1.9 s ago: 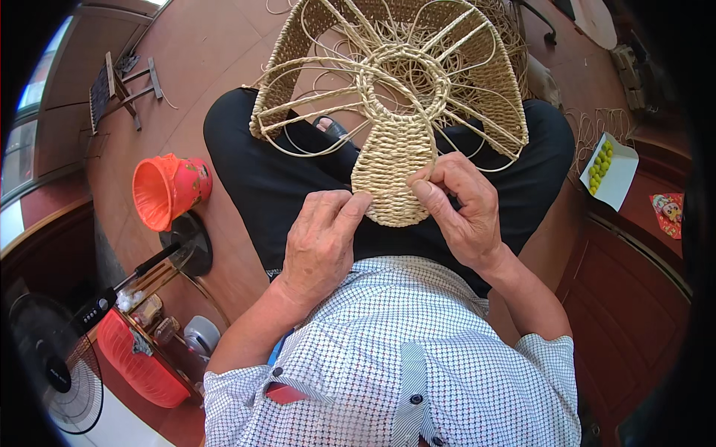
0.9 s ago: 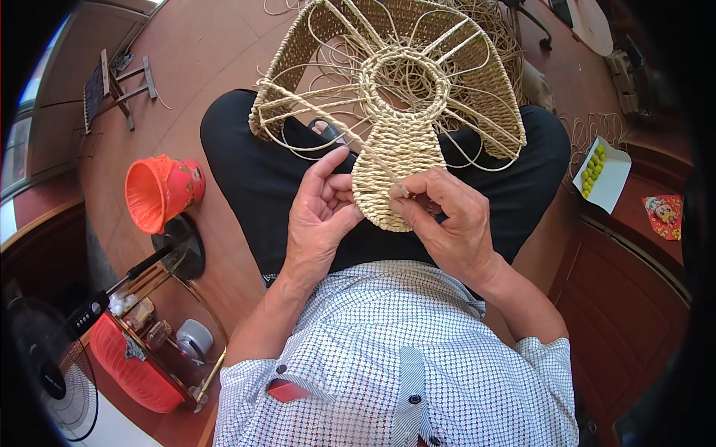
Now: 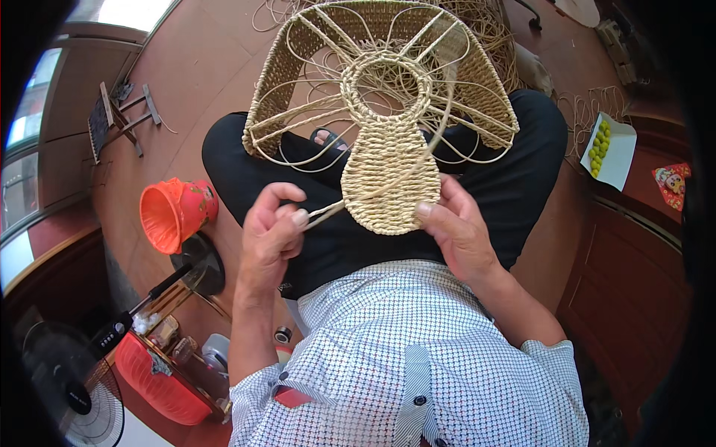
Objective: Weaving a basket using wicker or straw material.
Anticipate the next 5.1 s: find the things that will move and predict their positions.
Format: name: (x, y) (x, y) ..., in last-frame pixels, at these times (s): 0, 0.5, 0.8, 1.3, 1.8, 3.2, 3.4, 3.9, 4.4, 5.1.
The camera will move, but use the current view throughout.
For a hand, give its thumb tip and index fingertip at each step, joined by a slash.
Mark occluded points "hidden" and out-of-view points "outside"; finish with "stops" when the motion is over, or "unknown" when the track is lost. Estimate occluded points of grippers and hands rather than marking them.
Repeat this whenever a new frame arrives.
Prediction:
twisted straw strand: (431, 145) (233, 204) (296, 219) (231, 179) (219, 241) (298, 228) (326, 218) (359, 199) stops
left hand: (301, 214)/(296, 198) (171, 195)/(166, 192) (308, 221)/(320, 215) (238, 171)/(272, 156) (102, 215)/(112, 170) (313, 234)/(306, 215) (314, 223)/(313, 215) (338, 207)/(344, 196) (339, 205)/(344, 192) (341, 212)/(347, 198)
right hand: (422, 204)/(417, 172) (393, 207)/(380, 172) (394, 206)/(383, 169) (393, 208)/(381, 171) (393, 209)/(378, 176) stops

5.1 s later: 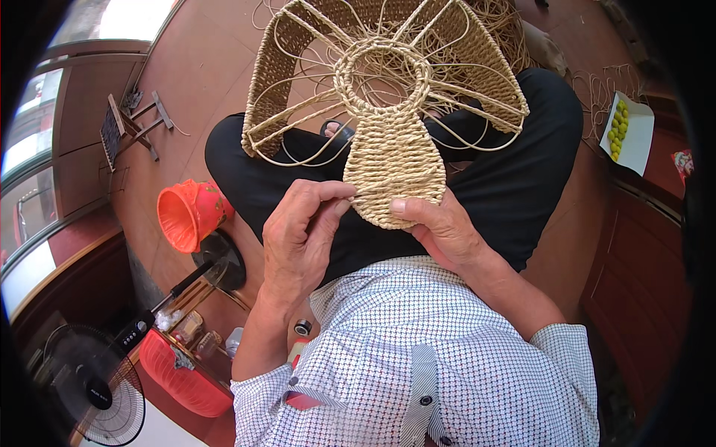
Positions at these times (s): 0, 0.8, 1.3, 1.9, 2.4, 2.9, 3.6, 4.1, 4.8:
twisted straw strand: (360, 191) (357, 200) (263, 234) (261, 232) (459, 160) (544, 192) (540, 191) (538, 201) (536, 202)
left hand: (344, 208)/(348, 193) (336, 210)/(355, 196) (341, 217)/(357, 197) (349, 201)/(374, 167) (285, 189)/(283, 167) (345, 197)/(343, 165) (346, 195)/(344, 186) (362, 192)/(368, 192) (375, 204)/(381, 182)
right hand: (398, 202)/(381, 169) (398, 209)/(382, 171) (403, 224)/(384, 176) (390, 196)/(380, 164) (475, 173)/(465, 166) (592, 183)/(590, 172) (473, 214)/(473, 185) (442, 193)/(435, 187) (442, 206)/(441, 213)

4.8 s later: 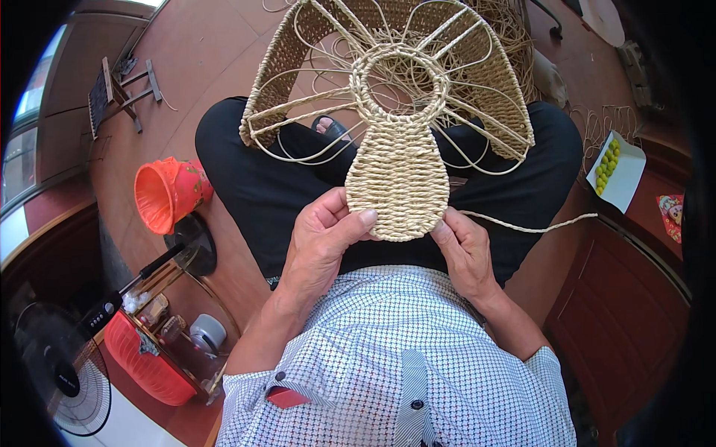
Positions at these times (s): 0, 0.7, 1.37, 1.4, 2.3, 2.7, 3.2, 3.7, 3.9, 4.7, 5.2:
twisted straw strand: (528, 230) (527, 233) (527, 233) (527, 233) (527, 233) (527, 233) (527, 233) (525, 238) (522, 242) (518, 259) (517, 267)
left hand: (370, 211)/(377, 188) (374, 212)/(382, 197) (379, 218)/(387, 197) (379, 219)/(386, 197) (377, 212)/(378, 185) (378, 218)/(377, 186) (381, 216)/(379, 183) (382, 220)/(385, 173) (382, 222)/(390, 167) (383, 216)/(382, 157) (388, 215)/(387, 156)
right hand: (434, 220)/(430, 226) (415, 229)/(409, 207) (409, 230)/(401, 208) (409, 231)/(402, 209) (410, 230)/(403, 205) (409, 236)/(403, 208) (412, 236)/(403, 209) (414, 233)/(409, 212) (413, 226)/(413, 211) (395, 215)/(405, 209) (382, 222)/(385, 208)

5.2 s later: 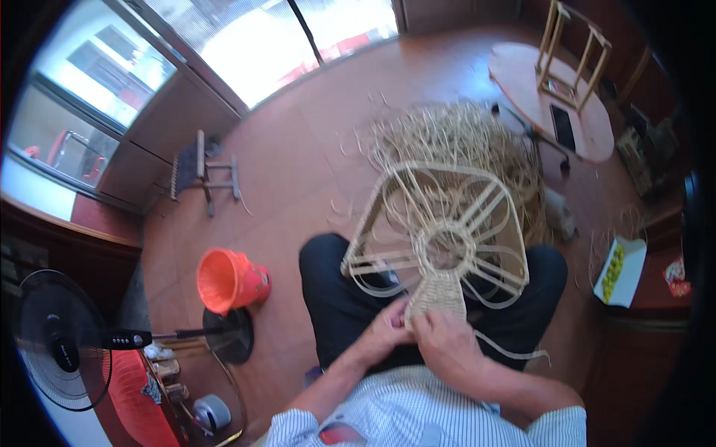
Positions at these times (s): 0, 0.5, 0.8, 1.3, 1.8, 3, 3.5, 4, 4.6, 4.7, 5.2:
woven straw basket: (442, 251) (437, 255) (437, 255) (437, 257) (436, 259) (436, 258) (444, 249) (463, 240) (445, 255) (443, 255) (437, 256)
twisted straw strand: (509, 353) (511, 352) (514, 353) hidden hidden (447, 328) hidden hidden (457, 336) (454, 334) (457, 331)
orange-handled scissors: hidden hidden hidden hidden hidden hidden hidden (339, 310) (314, 299) (309, 298) (262, 274)
left hand: (423, 332)/(425, 292) (417, 335)/(421, 292) (418, 335)/(422, 292) (418, 334)/(423, 290) (418, 334)/(424, 293) (420, 332)/(421, 300) (289, 298)/(294, 282) (353, 342)/(354, 341) (372, 296)/(372, 295) (358, 292)/(358, 290) (291, 291)/(291, 290)
right hand: (419, 336)/(422, 326) (433, 326)/(437, 320) (435, 328)/(437, 322) (424, 332)/(426, 315) (434, 332)/(442, 329) (460, 319)/(451, 324) (464, 319)/(460, 317) (485, 313)/(481, 303) (460, 333)/(462, 330) (457, 331)/(459, 331) (463, 332)/(469, 344)

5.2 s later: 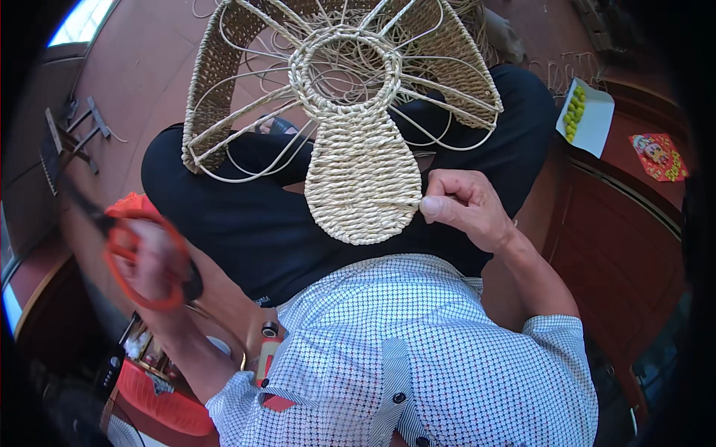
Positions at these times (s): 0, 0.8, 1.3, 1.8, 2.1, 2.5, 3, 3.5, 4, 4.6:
twisted straw strand: (409, 205) (413, 205) (414, 211) (428, 193) (419, 237) (418, 241) (413, 242) (407, 246) stops
orange-handled scissors: (121, 237) (357, 264) (365, 258) (144, 242) hidden hidden hidden hidden hidden hidden
left hand: (156, 240)/(157, 237) (367, 313)/(362, 326) (380, 300)/(378, 317) (166, 240)/(183, 236) (197, 218)/(191, 208) (163, 216)/(162, 212) (346, 199)/(350, 191) (356, 205)/(355, 196) (342, 214)/(362, 196) (346, 229)/(367, 200)
right hand: (419, 203)/(430, 215) (423, 209)/(417, 219) (423, 219)/(416, 225) (411, 199)/(395, 179) (391, 196)/(365, 164) (390, 196)/(370, 166) (384, 197)/(371, 160) (380, 204)/(364, 165) (380, 204)/(366, 166) (381, 202)/(369, 170)

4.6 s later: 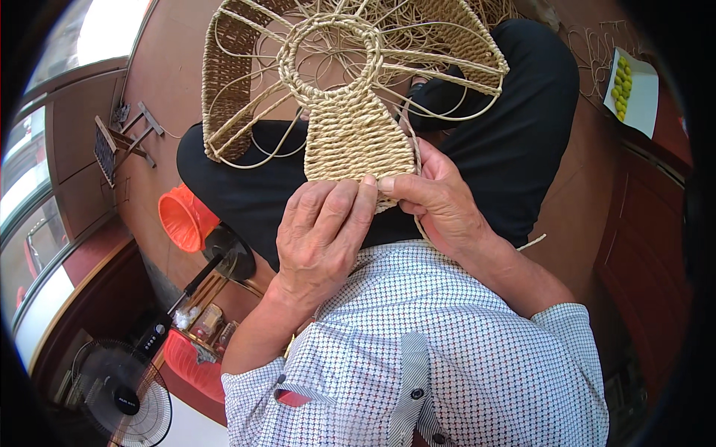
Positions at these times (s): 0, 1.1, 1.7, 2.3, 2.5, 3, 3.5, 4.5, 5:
twisted straw strand: (417, 221) (420, 175) (422, 176) (422, 178) (421, 178) (418, 176) (421, 228) (527, 249) (528, 249)
left hand: (357, 207)/(371, 177) (351, 213)/(372, 181) (356, 199)/(367, 180) (355, 183)/(355, 172) (354, 182)/(354, 170) (356, 191)/(353, 173) (340, 197)/(346, 165) (332, 149)/(363, 159) (341, 151)/(363, 162)
right hand: (386, 179)/(381, 148) (390, 189)/(387, 156) (391, 187)/(387, 156) (389, 187)/(389, 156) (389, 187)/(388, 155) (392, 184)/(383, 155) (386, 180)/(375, 147) (390, 114)/(370, 114) (378, 113)/(370, 108)

